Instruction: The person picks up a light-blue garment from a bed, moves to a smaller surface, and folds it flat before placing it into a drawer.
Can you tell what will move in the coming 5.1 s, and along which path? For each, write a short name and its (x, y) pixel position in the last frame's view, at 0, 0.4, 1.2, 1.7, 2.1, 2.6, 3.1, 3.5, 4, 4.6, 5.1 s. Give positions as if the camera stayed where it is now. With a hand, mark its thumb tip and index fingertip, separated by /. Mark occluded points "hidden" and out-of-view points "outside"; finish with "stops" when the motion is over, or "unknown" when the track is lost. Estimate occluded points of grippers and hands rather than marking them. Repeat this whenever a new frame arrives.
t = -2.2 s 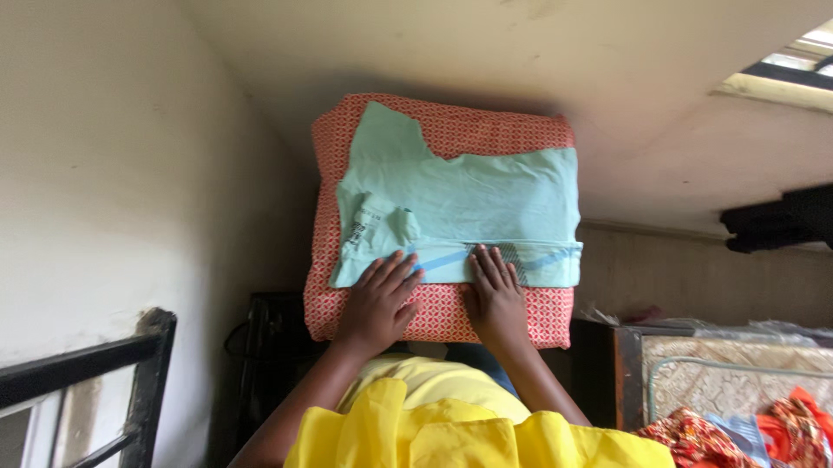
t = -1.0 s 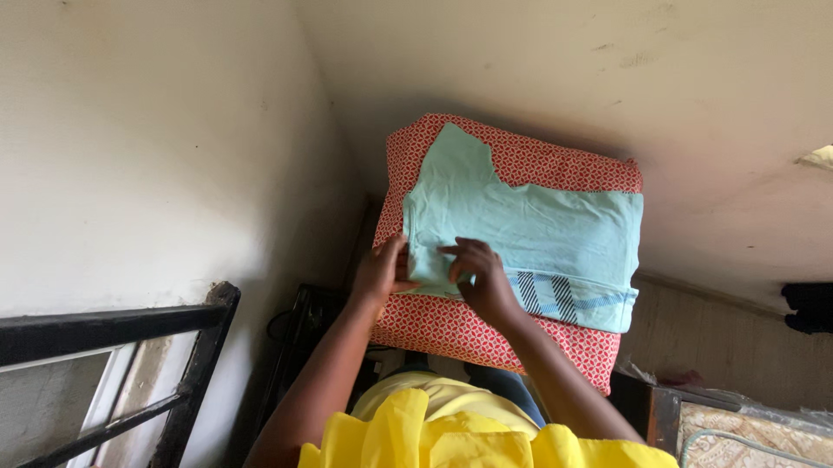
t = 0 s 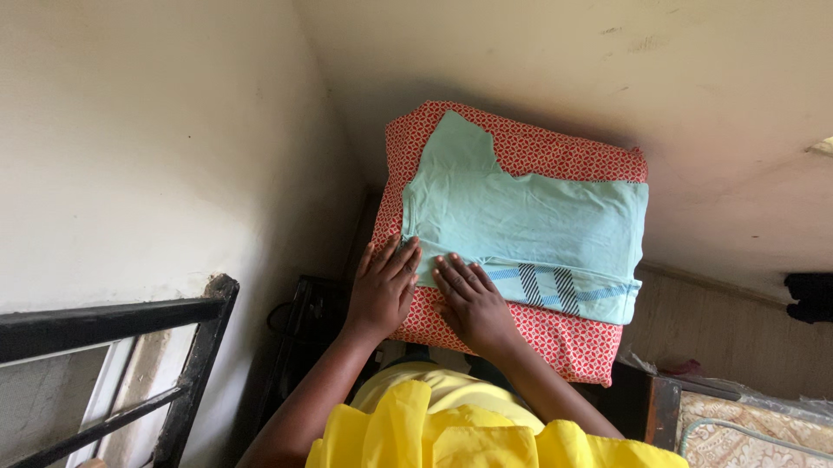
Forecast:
light-blue patterned T-shirt: (514, 231) (509, 227) (502, 222) (487, 215) (487, 217) (505, 221) (496, 233) (463, 245) (465, 259) (477, 280) (474, 268)
left hand: (415, 279)/(418, 250) (429, 280)/(426, 250) (455, 288)/(455, 248) (460, 293)/(461, 256) (461, 293)/(462, 258) (452, 302)/(438, 253) (462, 249)/(471, 231) (452, 190)/(465, 186) (389, 196)/(394, 189) (402, 298)/(391, 286) (452, 260)/(446, 224)
right hand: (441, 307)/(438, 270) (461, 305)/(475, 265) (448, 298)/(472, 252) (488, 295)/(512, 259) (529, 294)/(570, 267) (566, 303)/(617, 276) (569, 235)/(585, 217) (526, 216)/(519, 193) (597, 233)/(597, 226) (604, 301)/(598, 284) (476, 263)/(487, 236)

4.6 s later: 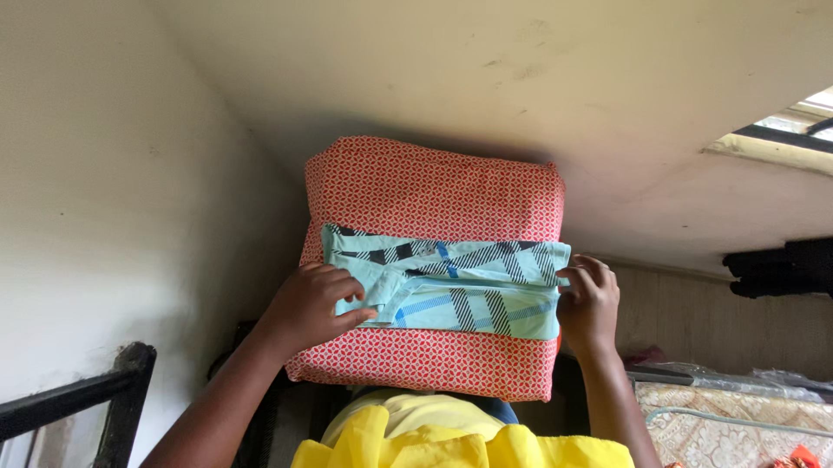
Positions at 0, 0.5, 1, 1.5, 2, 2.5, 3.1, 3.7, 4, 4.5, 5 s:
light-blue patterned T-shirt: (442, 283) (441, 271) (449, 269) (448, 266) (449, 264) (447, 263) (458, 263) (445, 261) (445, 264) (445, 271) (442, 273)
left hand: (368, 311)/(357, 300) (417, 266)/(409, 231) (436, 276)/(428, 242) (460, 287)/(460, 247) (489, 285)/(480, 251) (485, 288)/(480, 242) (403, 245)/(396, 215) (406, 255)/(405, 234) (405, 258)/(405, 238) (331, 277)/(344, 258) (340, 297)/(359, 260)
right hand: (568, 289)/(561, 273) (443, 266)/(451, 238) (504, 264)/(513, 233) (498, 250)/(517, 219) (516, 247)/(564, 229) (482, 254)/(495, 232) (417, 259)/(423, 232) (481, 259)/(508, 231) (531, 247)/(560, 241) (399, 290)/(376, 272) (401, 269)/(394, 258)

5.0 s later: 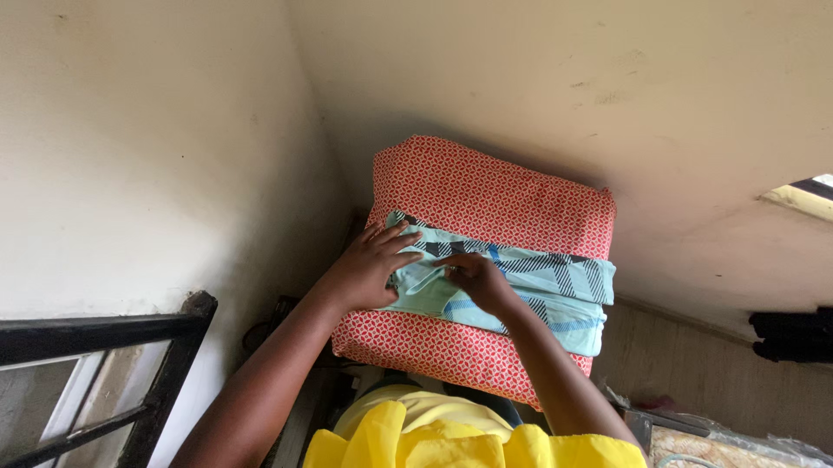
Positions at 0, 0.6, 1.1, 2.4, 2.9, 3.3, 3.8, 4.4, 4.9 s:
light-blue patterned T-shirt: (492, 286) (497, 285) (501, 291) (499, 287) (492, 285) (480, 289) (476, 290) (454, 287) (457, 287)
left hand: (395, 288)/(419, 258) (402, 248)/(403, 224) (407, 252)/(393, 255) (501, 282)/(504, 252) (505, 285)/(501, 252) (588, 320)/(573, 266) (522, 247)/(520, 251) (513, 265)/(500, 257) (507, 284)/(501, 243)
right hand: (449, 275)/(442, 265) (462, 259)/(467, 247) (460, 259)/(467, 248) (497, 282)/(510, 251) (554, 282)/(584, 265) (600, 290)/(591, 304) (579, 288)/(585, 291) (485, 336)/(501, 311) (502, 337)/(498, 325)

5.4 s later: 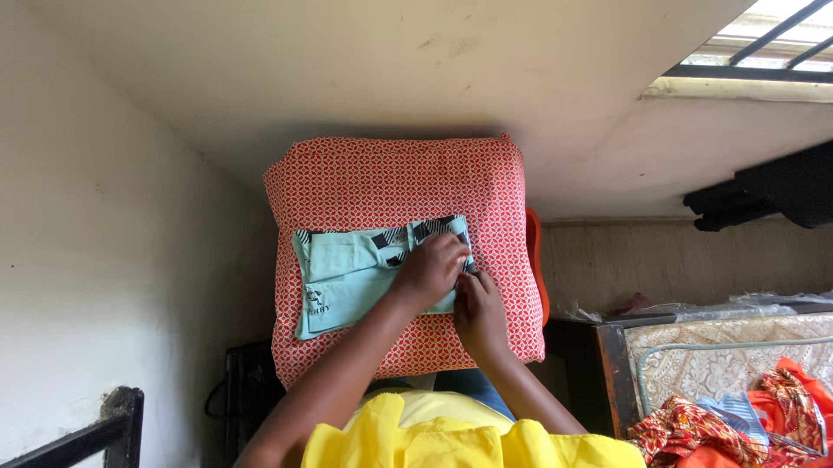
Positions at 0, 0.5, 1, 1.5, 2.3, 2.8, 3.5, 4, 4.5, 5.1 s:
light-blue patterned T-shirt: (381, 273) (381, 272) (388, 272) (387, 274) (381, 272) (353, 283) (347, 278) (345, 278) (348, 275) (345, 281)
left hand: (458, 253)/(460, 248) (451, 234)/(449, 217) (461, 245)/(447, 213) (481, 259)/(465, 219) (387, 245)/(380, 246) (321, 271)/(312, 267) (365, 271)/(341, 237) (364, 246)/(366, 246) (381, 235)/(374, 231) (373, 307)/(335, 268)
right hand: (461, 292)/(456, 276) (451, 305)/(451, 290) (465, 278)/(479, 270) (472, 286)/(475, 289) (426, 298)/(420, 273) (409, 305)/(397, 283) (367, 339)/(369, 287) (405, 340)/(398, 321) (404, 321)/(406, 314) (352, 327)/(352, 281)

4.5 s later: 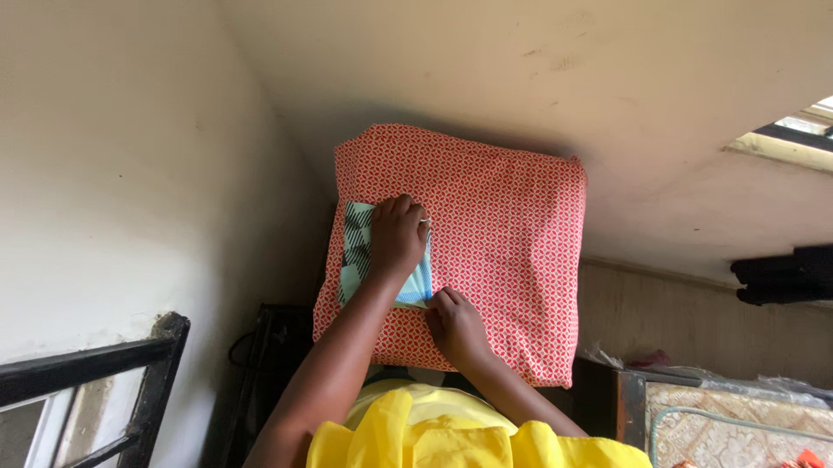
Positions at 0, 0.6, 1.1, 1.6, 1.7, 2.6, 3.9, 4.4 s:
light-blue patterned T-shirt: (387, 256) (382, 260) (380, 272) (373, 263) (375, 256) (454, 255) (425, 282) (499, 441)
left hand: (427, 225)/(422, 220) (404, 292)/(377, 246) (370, 290)/(336, 264) (359, 317)/(346, 311) (369, 319)/(359, 298) (432, 285)/(436, 268) (401, 275)/(415, 256) (464, 422)/(488, 394)
right hand: (429, 314)/(433, 308) (382, 306)/(391, 261) (411, 279)/(417, 244) (368, 313)/(358, 275) (383, 296)/(376, 270) (460, 304)/(455, 284) (455, 303)/(451, 288) (519, 463)/(514, 424)

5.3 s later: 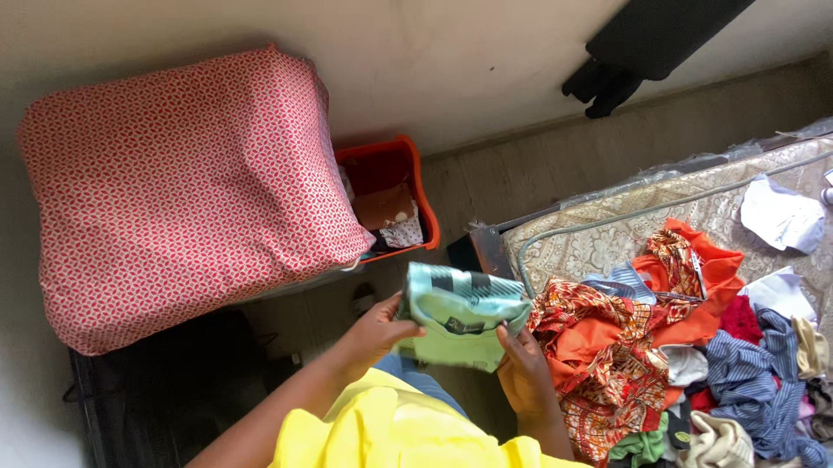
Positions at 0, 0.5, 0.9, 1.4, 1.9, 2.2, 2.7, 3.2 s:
light-blue patterned T-shirt: (462, 316) (457, 289) (434, 255) (410, 227) (400, 237) (400, 233) (411, 220) (411, 220)
orange plastic drawer: (384, 198) (384, 198) (384, 198) (384, 198) (384, 198) (384, 198) (391, 185) (357, 202)
left hand: (421, 329)/(434, 302) (436, 290)/(441, 283) (414, 264)/(410, 267) (389, 239)/(382, 238) (408, 258)/(407, 254) (407, 249)/(402, 251) (392, 209)/(374, 201) (363, 208)/(348, 206)
right hand: (502, 332)/(494, 312) (481, 291)/(477, 284) (459, 259)/(454, 252) (432, 237)/(429, 232) (411, 257)/(412, 252) (411, 245)/(412, 246) (424, 204)/(428, 203) (382, 233)/(379, 217)

